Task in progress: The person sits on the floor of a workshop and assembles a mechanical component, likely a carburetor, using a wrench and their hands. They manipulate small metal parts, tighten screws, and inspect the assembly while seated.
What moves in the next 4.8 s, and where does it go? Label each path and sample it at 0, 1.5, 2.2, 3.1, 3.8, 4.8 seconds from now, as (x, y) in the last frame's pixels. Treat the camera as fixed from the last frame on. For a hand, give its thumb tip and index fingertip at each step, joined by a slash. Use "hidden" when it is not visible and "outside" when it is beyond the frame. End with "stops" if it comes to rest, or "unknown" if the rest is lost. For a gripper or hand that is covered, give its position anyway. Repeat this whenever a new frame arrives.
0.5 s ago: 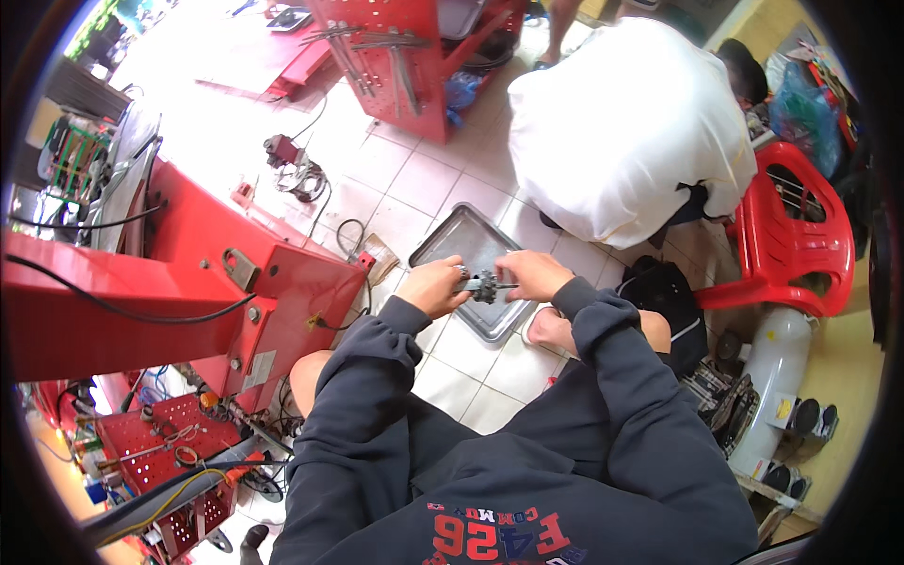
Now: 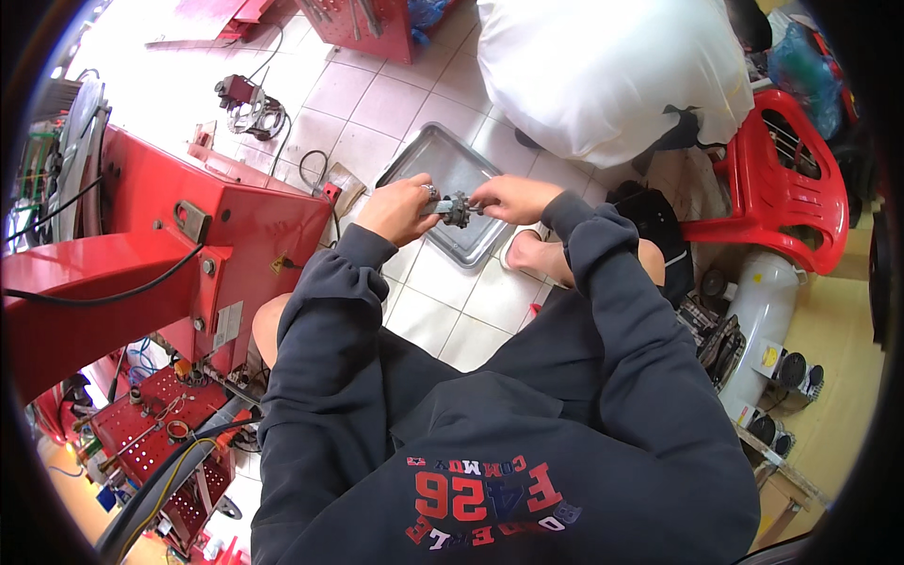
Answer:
small metal carburetor-like assembly: (453, 209) (418, 168) (424, 165) (433, 172) (425, 180) (431, 173)
left hand: (438, 218)/(432, 206) (407, 171)/(407, 160) (407, 171)/(408, 158) (416, 175)/(414, 162) stops
right hand: (492, 211)/(478, 209) (451, 182)/(446, 178) (448, 180)/(444, 177) (459, 194)/(453, 178) (458, 192)/(452, 188) (461, 188)/(457, 182)

